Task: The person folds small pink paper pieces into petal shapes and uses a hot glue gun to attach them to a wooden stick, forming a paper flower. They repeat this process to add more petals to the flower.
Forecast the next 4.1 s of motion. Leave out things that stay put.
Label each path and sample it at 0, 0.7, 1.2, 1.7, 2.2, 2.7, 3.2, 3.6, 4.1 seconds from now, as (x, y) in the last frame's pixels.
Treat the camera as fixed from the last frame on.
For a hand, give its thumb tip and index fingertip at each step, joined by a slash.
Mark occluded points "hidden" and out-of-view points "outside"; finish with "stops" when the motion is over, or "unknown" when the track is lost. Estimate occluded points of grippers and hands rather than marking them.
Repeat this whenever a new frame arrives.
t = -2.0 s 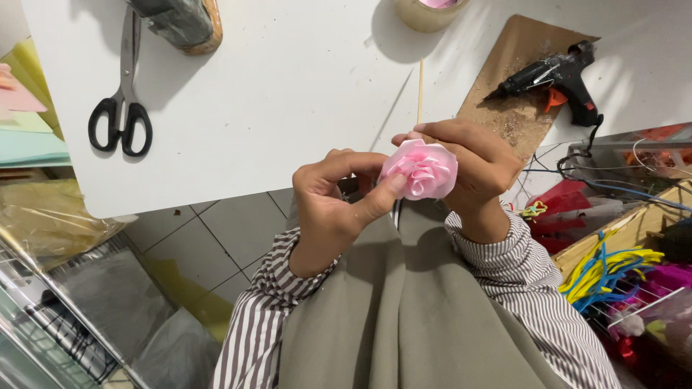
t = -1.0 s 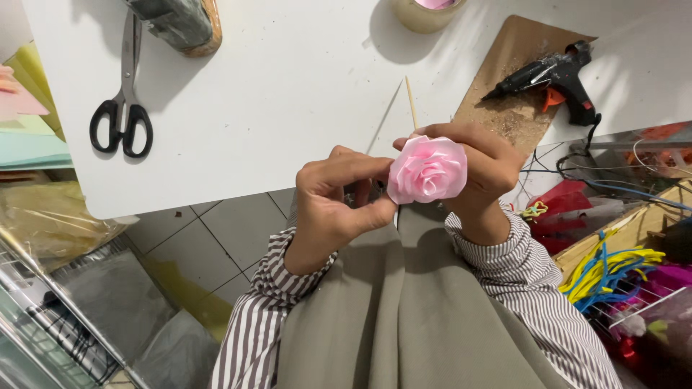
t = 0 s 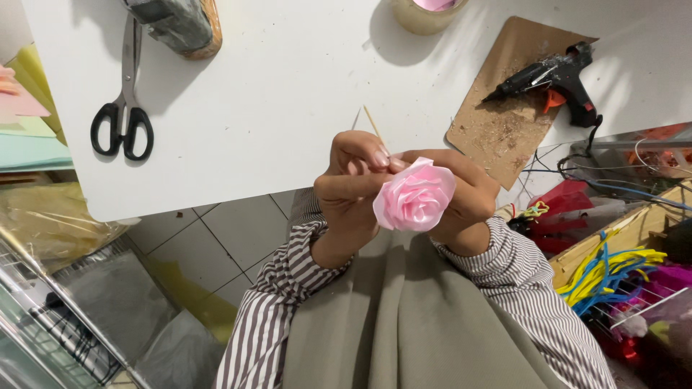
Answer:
pink flower on wooden stick: (414, 196) (413, 166) (433, 163) (415, 167) (412, 166) (414, 156) (415, 154) (380, 152) (331, 128)
left hand: (399, 190)/(397, 178) (332, 202)/(291, 114) (238, 160)/(205, 138) (385, 194)/(356, 127) (356, 206)/(305, 109) (397, 201)/(385, 176) (383, 176)/(370, 174) (325, 161)/(305, 158) (269, 148)/(272, 154)
right hand: (392, 182)/(399, 168) (388, 142)/(406, 130) (390, 150)/(412, 132) (389, 140)/(402, 140) (383, 139)/(397, 136) (382, 131)/(398, 130) (382, 129)/(401, 129) (359, 123)/(367, 117) (331, 99)/(326, 103)

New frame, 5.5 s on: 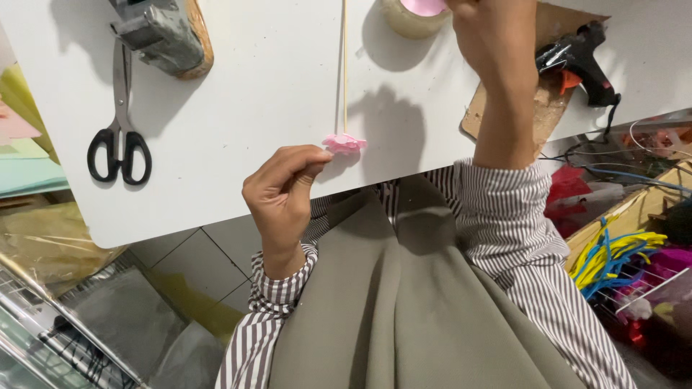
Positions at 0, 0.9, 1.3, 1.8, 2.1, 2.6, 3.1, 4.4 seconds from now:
small pink petal piece: hidden (504, 181) (482, 170) (468, 157) (451, 147) (460, 147) (504, 155) (502, 153)
black hot glue gun: (573, 59) (573, 59) (573, 59) (561, 72) (533, 113) (545, 109) (604, 190) (603, 207)
brown cardboard mat: (541, 97) (541, 97) (541, 97) (541, 97) (533, 91) (555, 97) stops
left hand: (323, 155)/(327, 159) (505, 194)/(513, 170) (484, 163)/(479, 154) (463, 154)/(465, 137) (451, 143)/(440, 136) (462, 152)/(452, 154) (497, 163)/(493, 164) (495, 162)/(491, 168)
right hand: (428, 20)/(433, 27) (491, 197)/(497, 189) (545, 156)/(554, 125) (575, 95)/(595, 74) (559, 127)/(578, 109) (543, 134)/(560, 126) (592, 202)/(592, 185) (588, 220)/(582, 200)

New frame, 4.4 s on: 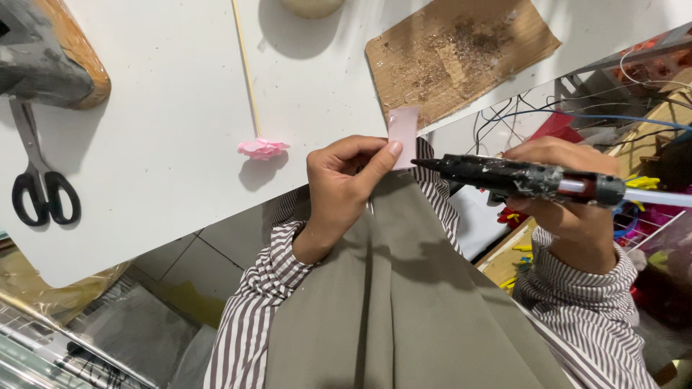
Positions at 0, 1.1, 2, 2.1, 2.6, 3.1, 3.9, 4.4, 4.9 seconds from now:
small pink petal piece: (402, 136) (397, 134) (420, 171) (420, 176) (414, 200) (415, 208) (412, 189) (402, 160) (399, 149)
black hot glue gun: (521, 179) (536, 124) (476, 50) stops
left hand: (397, 147)/(395, 154) (391, 144)/(390, 153) (417, 176)/(411, 187) (414, 180)/(407, 191) (411, 188)/(418, 182) (415, 183)/(418, 190) (410, 171)/(414, 170) (391, 159)/(396, 157) (386, 147)/(391, 145)
right hand: (505, 196)/(505, 172) (528, 147)/(535, 151) (427, 147)/(413, 135) (430, 151)/(418, 144) (430, 179)/(419, 177) (435, 181)/(424, 184) (417, 162)/(431, 168) (480, 106)/(476, 151) (417, 166)/(412, 175)

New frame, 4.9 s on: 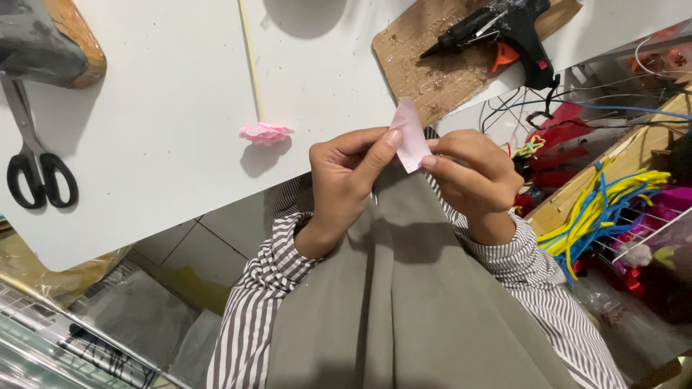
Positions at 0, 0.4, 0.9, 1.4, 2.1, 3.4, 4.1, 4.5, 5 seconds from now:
small pink petal piece: (410, 136) (415, 132) (411, 130) (412, 134) (413, 148) (386, 131) (383, 126) (392, 131) (400, 139)
black hot glue gun: (494, 30) (494, 30) (494, 30) (494, 30) (494, 30) (496, 27) (478, 89) (524, 164) (508, 153)
left hand: (397, 134)/(401, 131) (409, 145)/(410, 128) (421, 154)/(411, 144) (422, 156)/(414, 151) (401, 157)/(402, 134) (377, 137)/(375, 133) (372, 129)/(372, 120) (382, 136)/(381, 126) (389, 142)/(390, 133)
right hand: (427, 154)/(422, 164) (428, 145)/(441, 146) (428, 151)/(445, 151) (423, 154)/(424, 152) (423, 167)/(425, 170) (510, 46)/outside (504, 102)/(522, 89) (507, 180)/(507, 152) (490, 169)/(502, 155)

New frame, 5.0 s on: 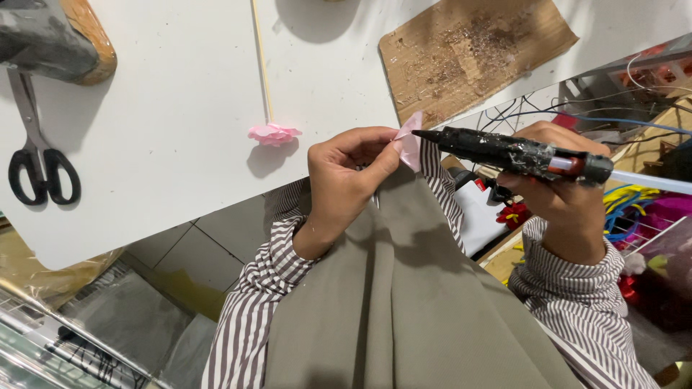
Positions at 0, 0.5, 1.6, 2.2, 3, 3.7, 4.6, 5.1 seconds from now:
small pink petal piece: (409, 142) (408, 138) (410, 148) (419, 175) (428, 165) (416, 185) (417, 179) (420, 188)
black hot glue gun: (517, 156) (528, 174) (492, 41) stops
left hand: (399, 145)/(399, 135) (397, 142)/(397, 133) (400, 151)/(400, 142) (414, 169)/(416, 167) (323, 140)/(339, 148) (415, 170)/(419, 173) (419, 178)/(413, 188) (416, 191)/(418, 204)
right hand: (496, 173)/(507, 159) (506, 191)/(511, 167) (532, 36)/(538, 32) (427, 147)/(432, 154) (447, 143)/(454, 145) (418, 172)/(433, 164) (415, 180)/(432, 180) (429, 178)/(442, 182)

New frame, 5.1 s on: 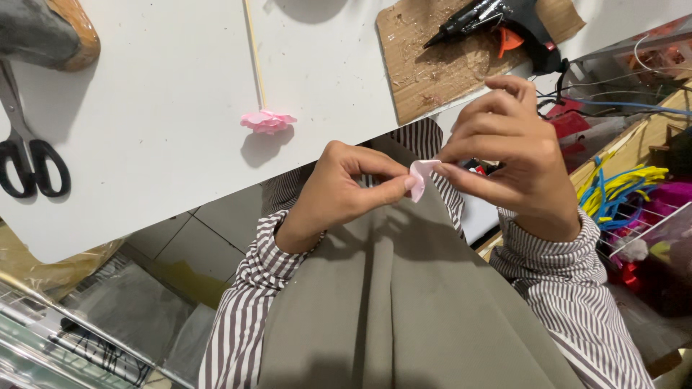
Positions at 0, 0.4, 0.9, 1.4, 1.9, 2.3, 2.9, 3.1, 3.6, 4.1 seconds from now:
small pink petal piece: (419, 177) (412, 142) (411, 144) (415, 149) (420, 153) (414, 142) (428, 152) (444, 143) (439, 157) (409, 158)
left hand: (415, 180)/(418, 194) (403, 154)/(404, 169) (406, 160)/(412, 160) (410, 165)/(418, 154) (408, 162)/(417, 157) (410, 152)/(411, 155) (415, 160)/(420, 160) (389, 147)/(395, 140) (409, 197)/(412, 176) (399, 162)/(396, 163)
right hand: (428, 167)/(443, 170) (445, 180)/(456, 174) (426, 160)/(411, 180) (420, 154)/(444, 147) (414, 157)/(424, 142) (455, 145)/(435, 117) (424, 158)/(429, 151) (441, 151)/(444, 153) (433, 147)/(442, 154) (427, 193)/(483, 159)

